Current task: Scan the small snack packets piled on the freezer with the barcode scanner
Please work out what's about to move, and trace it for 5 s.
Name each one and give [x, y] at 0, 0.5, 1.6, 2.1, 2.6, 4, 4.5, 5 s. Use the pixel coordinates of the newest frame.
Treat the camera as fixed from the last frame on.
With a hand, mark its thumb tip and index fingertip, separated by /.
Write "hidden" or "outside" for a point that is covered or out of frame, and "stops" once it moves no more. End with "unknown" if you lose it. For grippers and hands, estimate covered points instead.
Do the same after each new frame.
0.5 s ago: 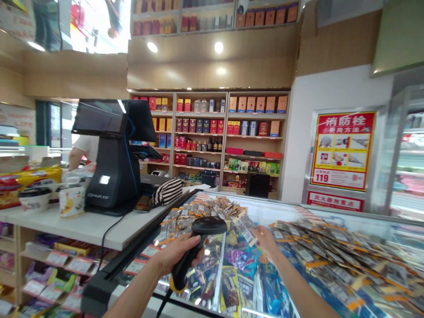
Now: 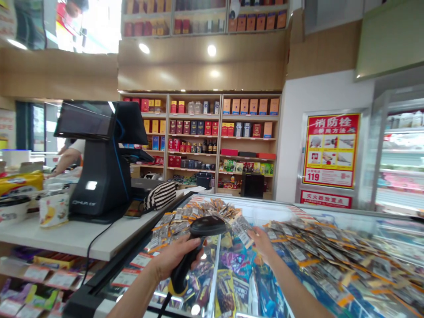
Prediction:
black and yellow barcode scanner: [193, 247] [194, 251] [168, 255] [136, 266] [118, 274] [202, 248] [206, 247] [196, 243]
clear orange-edged snack packet: [242, 231] [248, 231] [289, 256] hidden hidden hidden hidden hidden
clear orange-edged snack packet: hidden hidden hidden hidden [214, 228] [242, 229] [256, 226] [269, 223]
left hand: [200, 238]/[202, 246] [199, 243]/[204, 252] [177, 242]/[179, 254] [147, 250]/[150, 263] [132, 257]/[135, 271] [209, 240]/[210, 249] [214, 239]/[215, 247] [203, 232]/[206, 243]
right hand: [248, 230]/[247, 228] [253, 230]/[252, 231] [299, 247]/[297, 242] [205, 226]/[209, 232] [210, 232]/[213, 235] [246, 234]/[248, 233] unknown

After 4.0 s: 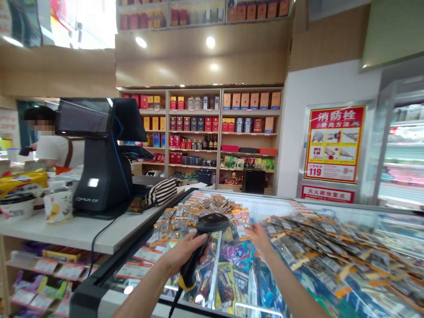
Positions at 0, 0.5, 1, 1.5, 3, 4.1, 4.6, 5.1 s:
black and yellow barcode scanner: [201, 243] [205, 243] [195, 238] [164, 244] [176, 252] [198, 246] [204, 242] [226, 235]
clear orange-edged snack packet: [241, 224] [255, 221] [269, 218] hidden hidden hidden hidden hidden
clear orange-edged snack packet: hidden hidden hidden hidden [240, 226] [247, 221] [287, 221] [331, 220]
left hand: [207, 235]/[209, 244] [212, 235]/[214, 242] [202, 227]/[205, 239] [172, 231]/[173, 241] [184, 240]/[186, 250] [205, 235]/[207, 244] [213, 232]/[213, 242] [233, 223]/[233, 236]

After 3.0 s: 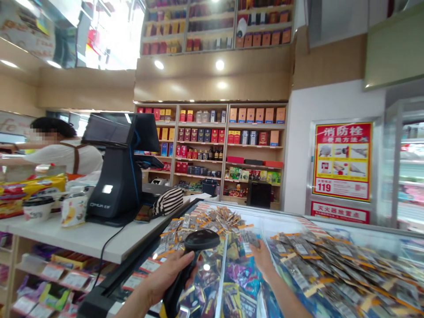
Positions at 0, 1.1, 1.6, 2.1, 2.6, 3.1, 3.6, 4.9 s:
black and yellow barcode scanner: [188, 263] [208, 259] [214, 255] [236, 249] [267, 250] [262, 254] [257, 261] [383, 267]
clear orange-edged snack packet: [248, 240] [255, 236] [297, 238] [345, 241] hidden hidden hidden hidden
clear orange-edged snack packet: hidden hidden hidden hidden hidden [202, 240] [197, 242] [286, 262]
left hand: [196, 251]/[197, 262] [216, 247]/[217, 257] [223, 244]/[223, 256] [243, 236]/[243, 251] [264, 231]/[273, 240] [206, 238]/[197, 238] [201, 248]/[200, 247] [291, 275]/[281, 254]

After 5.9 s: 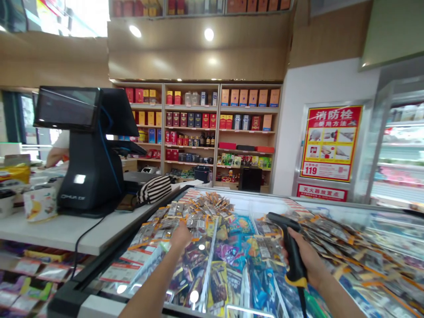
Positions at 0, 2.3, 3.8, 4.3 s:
black and yellow barcode scanner: [291, 246] [351, 243] [283, 254] [342, 244]
clear orange-edged snack packet: [190, 226] [265, 240] hidden hidden
clear orange-edged snack packet: hidden hidden [215, 221] [267, 238]
left hand: [190, 234]/[185, 226] [268, 238]/[265, 238] [217, 219]/[218, 220] [266, 239]/[262, 235]
right hand: [287, 231]/[284, 242] [341, 230]/[334, 232] [277, 235]/[271, 244] [335, 231]/[329, 234]

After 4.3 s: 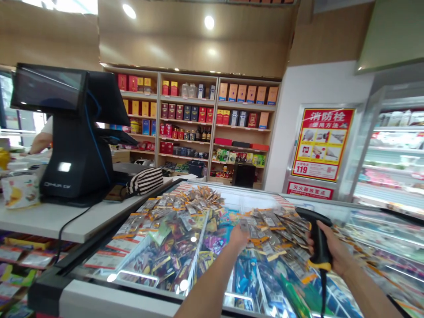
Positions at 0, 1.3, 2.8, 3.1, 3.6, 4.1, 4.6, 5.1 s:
black and yellow barcode scanner: [319, 237] [247, 233] [322, 242] [325, 242] [293, 233] [262, 228] [240, 234] [242, 234]
clear orange-edged snack packet: hidden [145, 217] [252, 228] hidden hidden hidden hidden hidden
clear orange-edged snack packet: hidden hidden hidden hidden hidden [180, 222] [187, 212] [209, 213]
left hand: [251, 231]/[248, 228] [146, 214]/[147, 213] [256, 233]/[245, 221] unknown
right hand: [313, 225]/[308, 227] [244, 218]/[238, 229] [316, 229]/[312, 231] [318, 230]/[313, 232] [288, 220]/[284, 230] [259, 216]/[255, 224] [238, 215]/[230, 227] [239, 214]/[231, 222]

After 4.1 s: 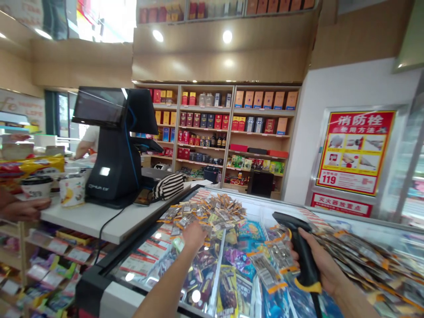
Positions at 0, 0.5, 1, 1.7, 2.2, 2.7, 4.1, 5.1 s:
black and yellow barcode scanner: [301, 248] [276, 252] [280, 253] [358, 242] [362, 232] [322, 206] [300, 253] hidden
clear orange-edged snack packet: [204, 230] [211, 220] [233, 223] [272, 252] [271, 251] hidden hidden hidden
clear orange-edged snack packet: hidden hidden hidden hidden hidden [216, 222] [237, 219] [276, 246]
left hand: [206, 232]/[201, 228] [210, 219]/[212, 213] [230, 223]/[233, 217] [286, 269]/[264, 241] [241, 227]/[234, 218] [221, 225]/[217, 222] [237, 220]/[237, 221] [241, 229]/[236, 219]
right hand: [296, 233]/[291, 242] [273, 231]/[264, 243] [275, 230]/[265, 237] [352, 227]/[348, 235] [356, 218]/[351, 222] [319, 193]/[311, 196] [295, 233]/[290, 247] unknown

